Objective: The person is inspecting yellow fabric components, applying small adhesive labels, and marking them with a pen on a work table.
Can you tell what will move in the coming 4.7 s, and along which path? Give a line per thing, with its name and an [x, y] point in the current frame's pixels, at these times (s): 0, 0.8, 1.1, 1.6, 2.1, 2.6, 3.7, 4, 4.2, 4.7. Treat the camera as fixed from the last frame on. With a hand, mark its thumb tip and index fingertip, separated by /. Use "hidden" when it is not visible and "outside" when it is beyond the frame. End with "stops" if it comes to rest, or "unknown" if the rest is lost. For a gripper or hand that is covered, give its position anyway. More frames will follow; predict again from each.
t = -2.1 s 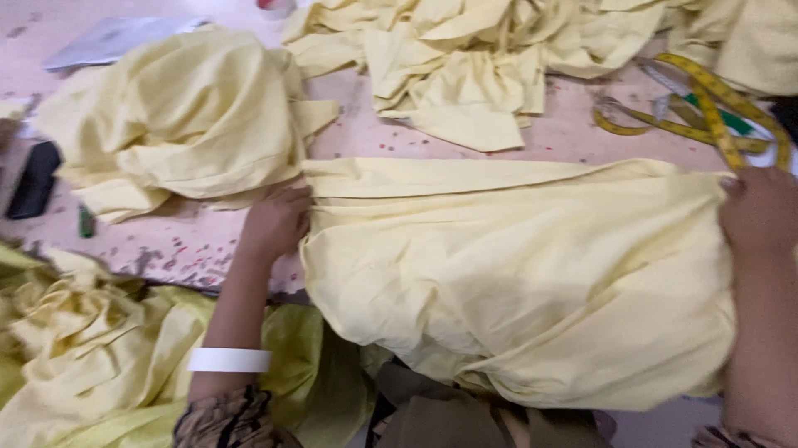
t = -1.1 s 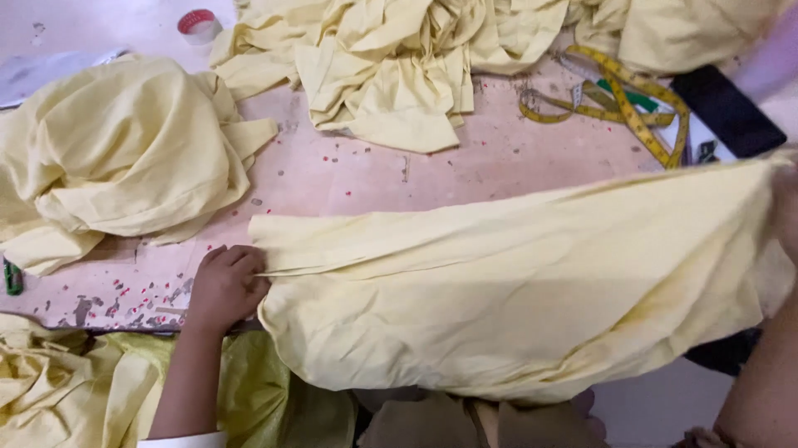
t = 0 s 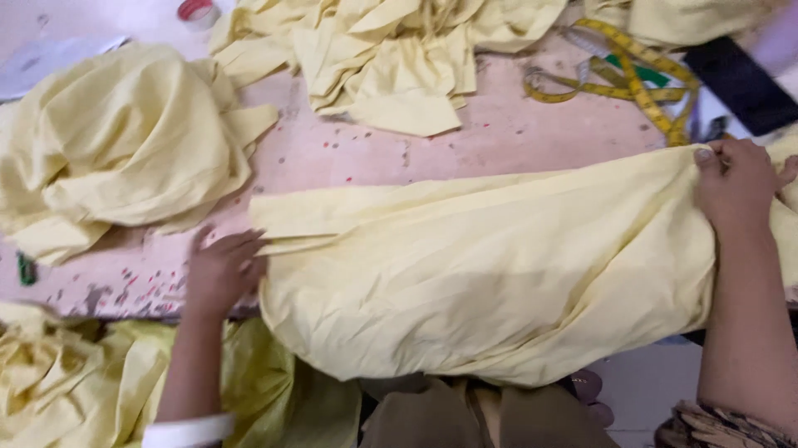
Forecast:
pale yellow garment: [493, 268] [482, 263] [482, 265] [487, 286] [447, 228] [513, 214] [535, 206] [530, 207] [534, 213] [526, 207]
white adhesive tape roll: [187, 431] [252, 359] [264, 353] [277, 356] [294, 360] [317, 365] [319, 391] [333, 396] [316, 381] [312, 391]
left hand: [260, 256]/[264, 243] [260, 215]/[254, 212] [260, 219]/[252, 211] [254, 265]/[256, 262] unknown
right hand: [705, 156]/[707, 156] [686, 159]/[690, 163] [694, 162]/[695, 164] [748, 231]/[719, 214] [572, 63]/[573, 10] [535, 110]/[529, 101] [661, 74]/[650, 67] [632, 91]/[626, 85] [669, 93]/[672, 83] [635, 73]/[638, 46]

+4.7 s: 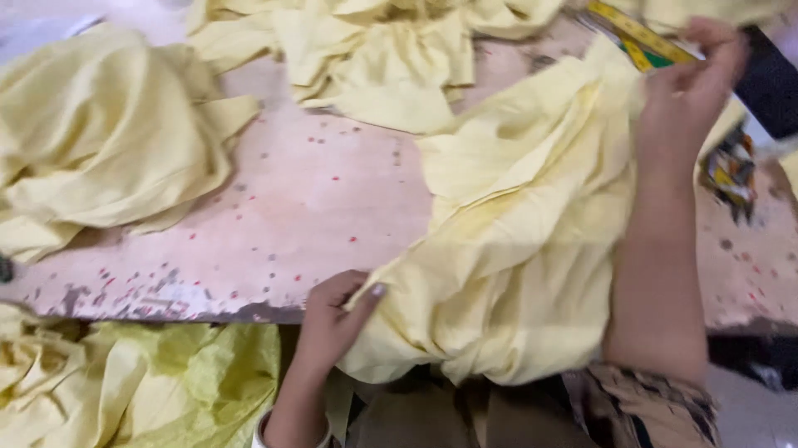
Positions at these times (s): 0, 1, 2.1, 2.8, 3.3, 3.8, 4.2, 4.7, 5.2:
pale yellow garment: [517, 230] [503, 239] [285, 241] [446, 236] [425, 234] [490, 266] [500, 234] [482, 226] [482, 229]
white adhesive tape roll: [277, 436] hidden [153, 415] [234, 425] outside outside [255, 415] [274, 447] hidden
left hand: [381, 287]/[384, 293] [269, 346]/[262, 315] [71, 144]/[76, 115] [360, 261]/[341, 211] [327, 291]/[311, 317] [312, 266]/[324, 254] [378, 263]/[346, 207] [340, 268]/[311, 267] [336, 308]/[320, 285]
right hand: [647, 77]/[653, 47] [680, 205]/[739, 161] [450, 252]/[432, 236] [610, 242]/[612, 193] [481, 272]/[461, 248] [730, 185]/[742, 141] [775, 220]/[767, 192] [514, 218]/[522, 172] [563, 230]/[583, 246]

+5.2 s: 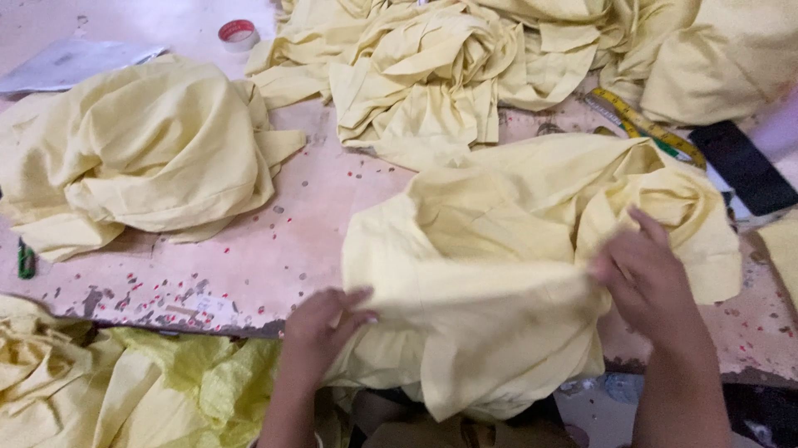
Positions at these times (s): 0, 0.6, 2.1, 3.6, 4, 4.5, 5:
pale yellow garment: [517, 255] [538, 265] [523, 269] [532, 280] [527, 289] [518, 289] [509, 288]
white adhesive tape roll: hidden hidden [295, 424] hidden hidden hidden [306, 442]
left hand: [374, 319]/[362, 296] [401, 309]/[402, 291] [462, 352]/[436, 295] [356, 326]/[352, 326] [351, 303]/[348, 310] [351, 301]/[349, 299] [355, 281]/[351, 271]
right hand: [590, 259]/[604, 277] [480, 319]/[470, 317] [473, 300]/[469, 303] [538, 247]/[530, 247] [511, 304]/[514, 271] [521, 278]/[514, 272] [490, 319]/[492, 297]

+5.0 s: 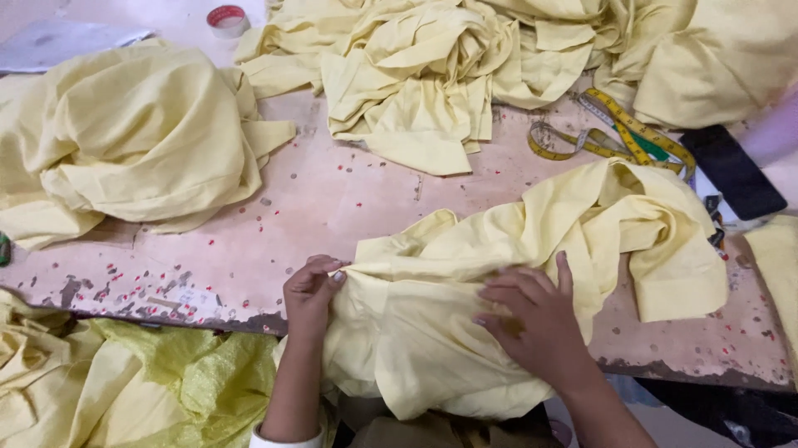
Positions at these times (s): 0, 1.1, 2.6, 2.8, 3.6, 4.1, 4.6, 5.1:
pale yellow garment: [499, 286] [502, 283] [514, 286] [511, 285] [505, 285] [505, 269] [495, 271] [496, 268]
white adhesive tape roll: [289, 438] [291, 440] hidden hidden [298, 416] [299, 392] [297, 389] [283, 433]
left hand: [344, 276]/[339, 266] [344, 281]/[338, 286] [352, 274]/[352, 276] [355, 276]/[354, 263] [388, 248]/[379, 228] [383, 215]/[358, 187] [359, 212]/[345, 193] [353, 256]/[321, 280]
right hand: [479, 318]/[481, 295] [521, 308]/[505, 280] [531, 269]/[537, 267] [517, 274]/[527, 248] [511, 255]/[513, 249] [527, 190]/[537, 188] [534, 188]/[535, 189] [499, 250]/[499, 232]

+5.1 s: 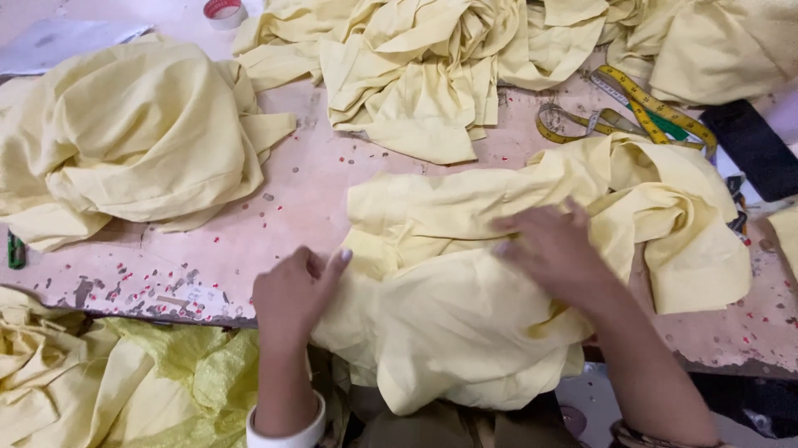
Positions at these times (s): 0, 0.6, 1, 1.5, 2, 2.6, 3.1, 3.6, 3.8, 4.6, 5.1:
pale yellow garment: [499, 261] [495, 269] [501, 268] [506, 271] [513, 263] [488, 232] [500, 274] [500, 261] [497, 259] [496, 262] [503, 261]
white adhesive tape roll: [286, 432] [300, 442] outside outside [276, 417] [257, 334] [271, 390] [283, 437] [285, 439] [304, 444] [307, 439]
left hand: [352, 253]/[321, 277] [349, 254]/[336, 255] [359, 266]/[339, 256] [373, 272]/[352, 250] [407, 260]/[387, 221] [340, 99]/[337, 70] [385, 313]/[378, 280] [429, 304]/[411, 251] [432, 303]/[426, 255] [375, 263]/[357, 251] [378, 269]/[351, 242]
right hand: [502, 243]/[503, 224] [547, 255]/[547, 241] [542, 286]/[546, 225] [543, 289]/[560, 234] [507, 299]/[504, 250] [545, 102]/[554, 93] [618, 270]/[619, 230] [499, 287]/[520, 232] [510, 256]/[522, 228] [550, 223]/[549, 228] [564, 219]/[559, 225]

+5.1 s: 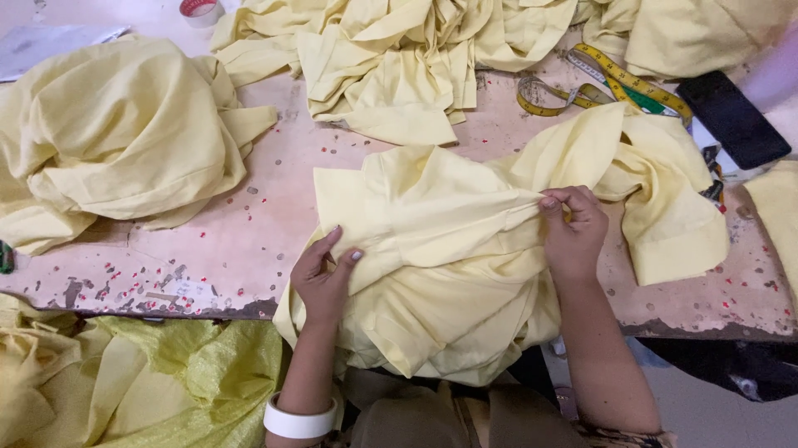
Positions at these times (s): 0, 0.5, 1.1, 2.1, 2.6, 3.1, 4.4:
white adhesive tape roll: [301, 419] [301, 422] [300, 422] [279, 404] [346, 298] [451, 164] [479, 303]
left hand: [364, 251]/[337, 227] [360, 250]/[335, 225] [359, 253]/[334, 228] [409, 277]/[390, 225] [334, 18]/outside [481, 164]/[502, 131] [471, 301]/[485, 328]
right hand: [544, 192]/[540, 198] [513, 209]/[521, 188] [519, 212]/[532, 170] [464, 277]/[483, 210] [374, 303]/[368, 215] [472, 173]/[473, 116] [495, 268]/[501, 283]

